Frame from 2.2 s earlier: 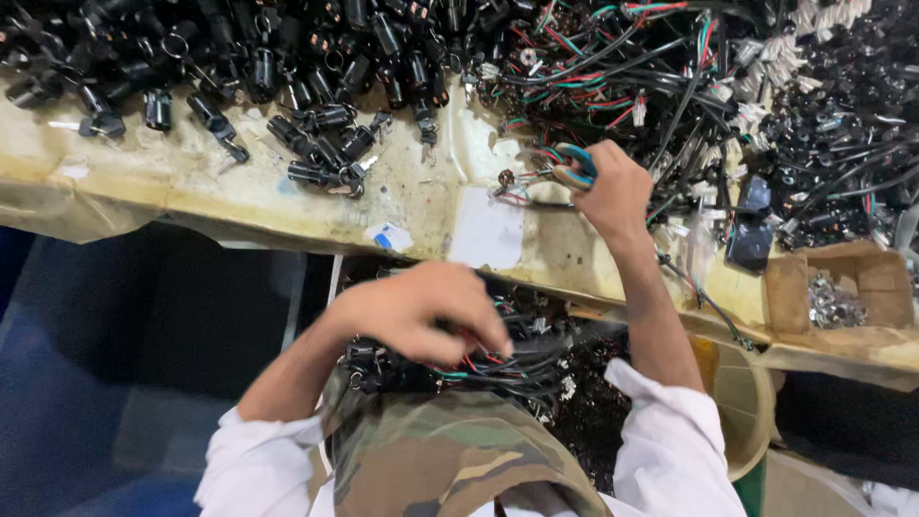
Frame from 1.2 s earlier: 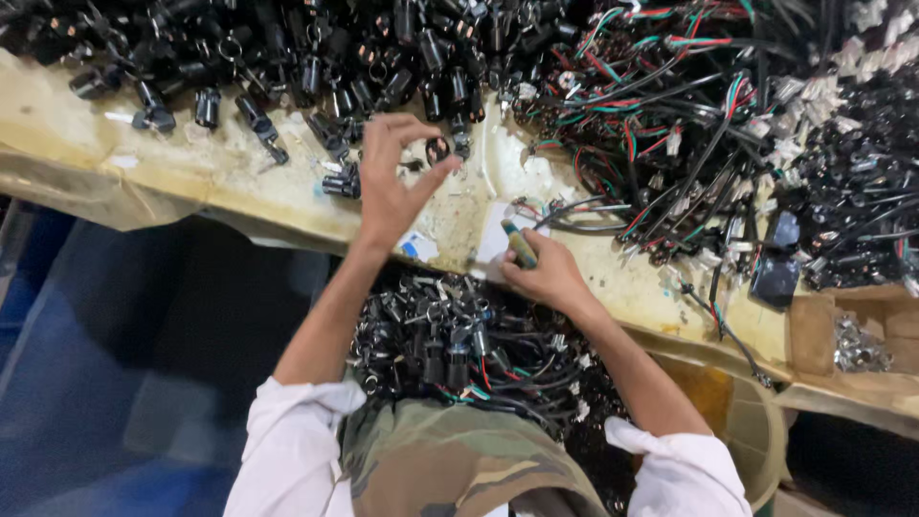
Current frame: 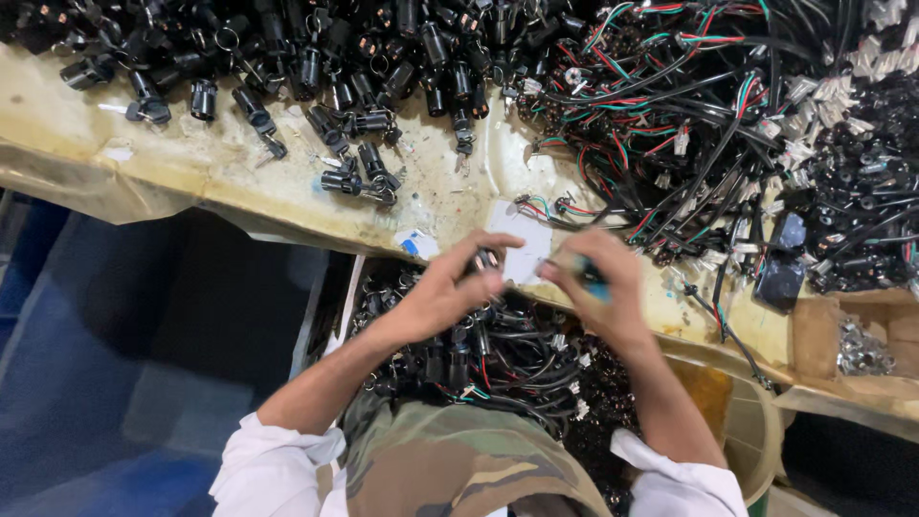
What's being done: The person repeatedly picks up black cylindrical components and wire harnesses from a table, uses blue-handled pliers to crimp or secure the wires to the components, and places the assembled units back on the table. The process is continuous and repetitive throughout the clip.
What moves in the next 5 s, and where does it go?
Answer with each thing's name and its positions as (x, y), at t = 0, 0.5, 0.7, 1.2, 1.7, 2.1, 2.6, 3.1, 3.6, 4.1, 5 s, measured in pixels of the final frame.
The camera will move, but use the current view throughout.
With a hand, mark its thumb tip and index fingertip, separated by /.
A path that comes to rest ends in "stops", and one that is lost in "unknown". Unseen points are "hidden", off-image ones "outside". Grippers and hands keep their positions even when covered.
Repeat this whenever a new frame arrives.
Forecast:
blue-handled pliers: (589, 277) (549, 293) (666, 343) (663, 227) (627, 254) (510, 241) (511, 251) (576, 333) (640, 348) (651, 276) (532, 240)
black lock cylinder: (485, 261) (494, 305) (526, 364) (500, 346) (483, 337) (483, 337) (483, 337) hidden hidden hidden hidden
black wire harness with white plug: (600, 218) (525, 213) (560, 268) (562, 275) (530, 356) (530, 356) hidden hidden hidden hidden hidden
black lock cylinder: (339, 181) (339, 181) (339, 181) (339, 181) (339, 181) (345, 172) (441, 225) (493, 312) (499, 328) (510, 354) (456, 334)
black wire harness with white plug: (577, 225) (577, 225) (577, 225) (577, 225) (560, 253) (569, 206) (585, 210) (565, 183) (535, 244) (534, 275) (516, 368)
black lock cylinder: (370, 159) (370, 159) (370, 159) (370, 159) (370, 159) (370, 159) (370, 159) (370, 159) (370, 159) (370, 159) (424, 197)
left hand: (502, 282)/(516, 251) (513, 322)/(501, 301) (530, 384)/(522, 356) (504, 351)/(516, 341) (409, 252)/(410, 215) (362, 186)/(346, 159) (451, 242)/(441, 213) (503, 342)/(505, 317) (509, 350)/(500, 328) (520, 378)/(519, 339) (443, 213)/(420, 184)
right hand: (541, 270)/(561, 260) (496, 302)/(527, 279) (744, 390)/(643, 352) (624, 215)/(636, 220) (612, 219)/(610, 222) (511, 249)/(511, 232) (507, 256)/(521, 238) (530, 332)/(543, 312) (578, 378)/(573, 331) (661, 281)/(611, 299) (524, 252)/(542, 226)

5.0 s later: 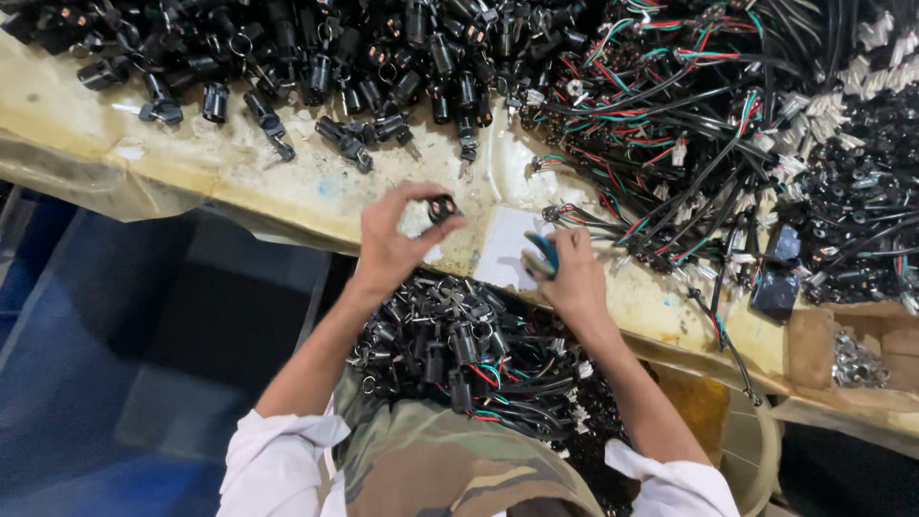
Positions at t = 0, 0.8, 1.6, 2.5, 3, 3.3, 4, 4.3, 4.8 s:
blue-handled pliers: (540, 256) (564, 347) (699, 386) (693, 378) (576, 381) (623, 373) (678, 281) (568, 244) (573, 244)
black lock cylinder: (441, 210) (509, 337) (538, 396) (530, 376) (517, 365) (513, 356) (471, 410) (462, 393) (450, 371)
black wire harness with white plug: (609, 238) (516, 250) (548, 305) (553, 305) (539, 278) (542, 279) (562, 376) (517, 410) (517, 410)
left hand: (455, 226)/(435, 197) (517, 373)/(514, 346) (551, 417)/(544, 382) (556, 389)/(555, 354) (542, 393)/(529, 357) (538, 366)/(530, 345) (495, 422)/(506, 402) (498, 313)/(540, 281) (483, 116)/(462, 69)
right hand: (532, 267)/(550, 242) (543, 356)/(540, 331) (763, 422)/(666, 412) (708, 385)/(648, 388) (556, 375)/(550, 356) (546, 359)/(571, 335) (647, 255)/(629, 270) (568, 236)/(581, 226) (577, 259)/(583, 228)

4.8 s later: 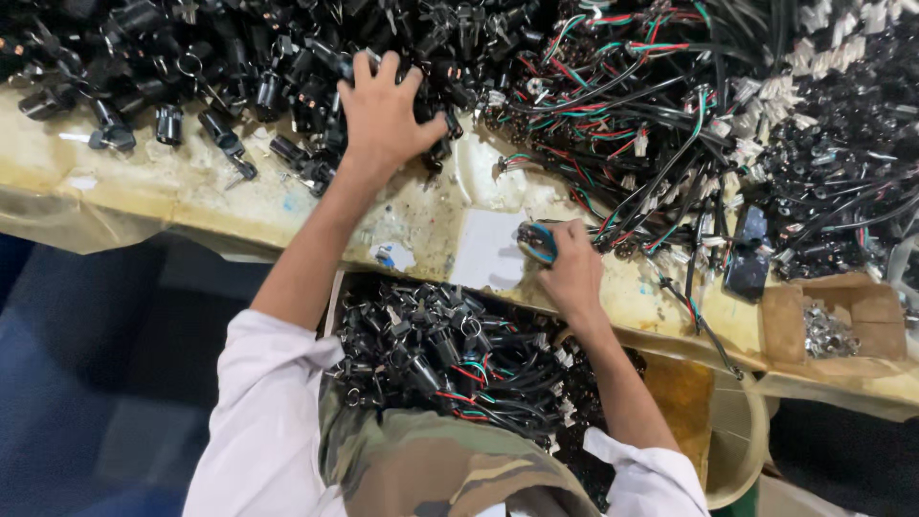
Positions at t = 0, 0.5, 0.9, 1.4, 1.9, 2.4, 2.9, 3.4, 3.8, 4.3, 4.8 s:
blue-handled pliers: (537, 241) (601, 177) (551, 226) (592, 257) (515, 271) (552, 304) (526, 325) (641, 366) (614, 289) (559, 315) (518, 240)
bunch of black lock cylinders: (395, 112) (398, 151) (367, 172) stops
black lock cylinder: hidden hidden (425, 103) (491, 215) (437, 260) (440, 282) (474, 342) (511, 385) (439, 425) (433, 360) (433, 360)
black wire harness with white plug: hidden hidden hidden (627, 212) (571, 208) (539, 234) (461, 252) (502, 298) (535, 391) (494, 407) (494, 407)
black lock cylinder: hidden (454, 166) (454, 166) (454, 166) (454, 166) (454, 166) (454, 166) (454, 166) (454, 166) (454, 166) (449, 210)
black wire harness with white plug: hidden hidden (510, 230) (524, 243) (539, 239) (539, 239) (539, 239) (539, 239) (567, 251) (594, 262) (554, 208)
left hand: (437, 123)/(412, 78) (460, 119)/(480, 82) (436, 122)/(429, 95) (498, 237)/(510, 205) (477, 273)/(455, 248) (455, 264)/(470, 270) (490, 362)/(482, 340) (527, 397)/(527, 366) (447, 438)/(470, 426) (467, 247)/(473, 221) (464, 217)/(450, 187)
right hand: (543, 256)/(545, 225) (593, 190)/(597, 182) (533, 240)/(543, 232) (557, 244)/(570, 244) (510, 282)/(522, 260) (518, 293)/(536, 287) (482, 336)/(493, 317) (689, 399)/(604, 383) (558, 306)/(561, 281) (551, 319)/(551, 295) (496, 247)/(505, 220)

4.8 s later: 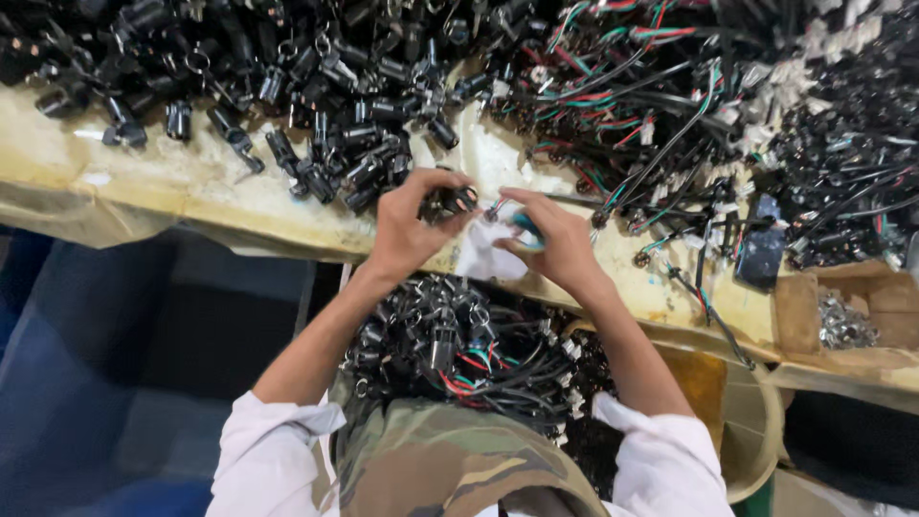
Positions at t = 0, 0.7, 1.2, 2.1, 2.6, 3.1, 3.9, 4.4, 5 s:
blue-handled pliers: (526, 231) (523, 227) (560, 250) (533, 227) (498, 218) (549, 295) (637, 392) (600, 129) (574, 124)
black lock cylinder: (454, 201) (444, 250) (495, 274) (463, 253) (437, 270) (484, 305) (522, 360) (477, 333) hidden
black wire harness with white plug: (563, 198) (563, 197) (553, 220) (681, 200) (592, 160) (590, 153) (549, 265) (524, 271) (541, 287)
left hand: (470, 209)/(455, 179) (435, 245)/(456, 257) (503, 282)/(517, 243) (479, 268)/(482, 255) (452, 285)/(452, 270) (494, 326)/(502, 297) (531, 366)/(535, 336) (493, 342)/(506, 316) (495, 369)/(514, 348)
right hand: (503, 239)/(512, 211) (517, 238)/(512, 214) (525, 255)/(534, 238) (516, 230)/(524, 214) (487, 232)/(500, 214) (523, 300)/(529, 284) (624, 407)/(585, 382) (615, 148)/(626, 120) (565, 139)/(600, 113)

